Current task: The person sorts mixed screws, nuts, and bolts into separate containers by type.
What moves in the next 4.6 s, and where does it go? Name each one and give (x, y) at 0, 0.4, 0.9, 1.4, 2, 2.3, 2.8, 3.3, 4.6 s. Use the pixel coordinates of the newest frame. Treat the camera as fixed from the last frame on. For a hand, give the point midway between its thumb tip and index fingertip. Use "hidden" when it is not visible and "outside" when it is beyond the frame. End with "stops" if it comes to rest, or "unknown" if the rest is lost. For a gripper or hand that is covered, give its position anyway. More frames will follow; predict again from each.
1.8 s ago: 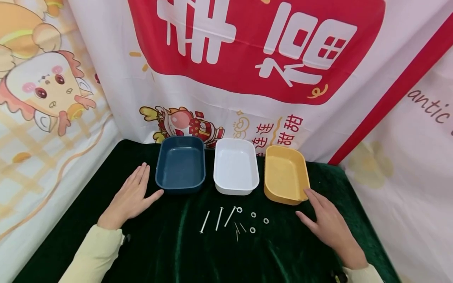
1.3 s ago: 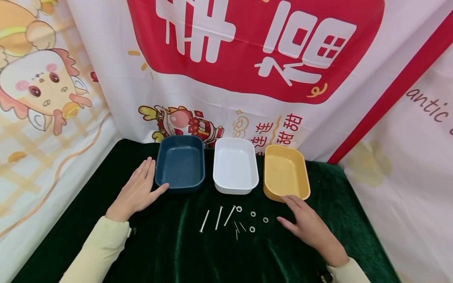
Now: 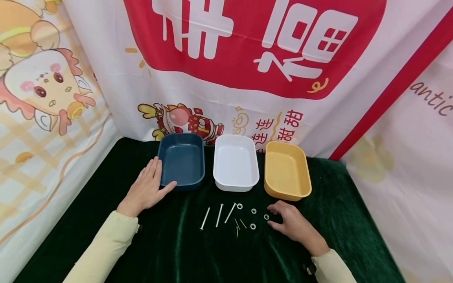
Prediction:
silver hex nut: (266, 217) (266, 217) (266, 217) (266, 218) (267, 218) (266, 217) (266, 215) (262, 210) (221, 184)
right hand: (264, 216) (262, 217) (262, 218) (262, 218) (263, 218) (262, 218) (262, 217) (257, 210) (218, 186)

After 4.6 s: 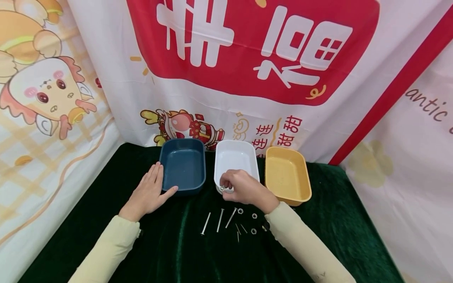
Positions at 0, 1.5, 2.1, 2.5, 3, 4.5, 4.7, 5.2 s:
silver hex nut: (222, 188) (186, 172) (188, 180) (190, 186) stops
right hand: (219, 190) (184, 173) (181, 170) (188, 170) (209, 175) (250, 213) (250, 215) (250, 217)

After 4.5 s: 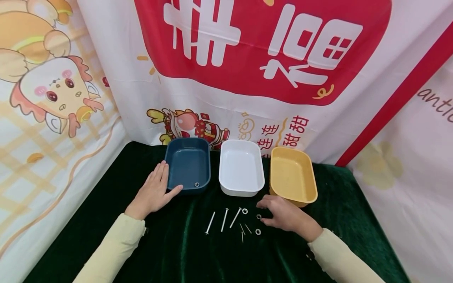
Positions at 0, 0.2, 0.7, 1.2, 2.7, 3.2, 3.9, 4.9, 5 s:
silver hex nut: (259, 216) (259, 216) (259, 216) (259, 217) (253, 214) (245, 211) (227, 198) (205, 183) (204, 181)
right hand: (255, 213) (255, 215) (254, 218) (254, 218) (247, 215) (240, 212) (223, 199) (201, 184) (200, 183)

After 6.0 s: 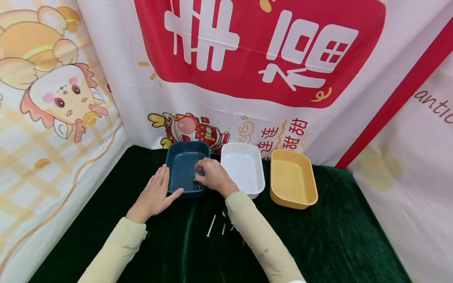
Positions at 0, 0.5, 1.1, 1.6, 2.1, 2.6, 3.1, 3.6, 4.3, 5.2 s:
right hand: (192, 172) (204, 169) (226, 181) (243, 198) (244, 208) (241, 213) (241, 214) stops

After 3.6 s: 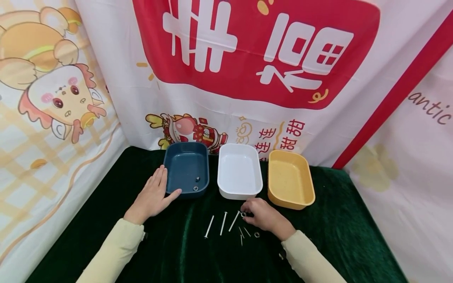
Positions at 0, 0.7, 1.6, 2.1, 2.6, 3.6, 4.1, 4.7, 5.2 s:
silver hex nut: (243, 215) (245, 216) (243, 216) (239, 213) (229, 205) (204, 187) (197, 181) (190, 184) hidden
right hand: (239, 215) (240, 217) (237, 217) (234, 214) (224, 206) (199, 188) (193, 182) (186, 176) (199, 173)

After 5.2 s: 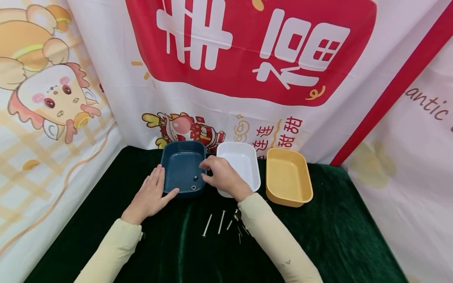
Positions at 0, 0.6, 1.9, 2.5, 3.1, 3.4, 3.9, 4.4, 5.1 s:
silver hex nut: (255, 233) (255, 233) (255, 233) (255, 233) (254, 232) (255, 233) (255, 234) (254, 230) (246, 215)
right hand: (196, 172) (224, 188) (252, 230) (250, 234) (249, 233) (249, 234) (250, 234) (248, 230) (240, 216)

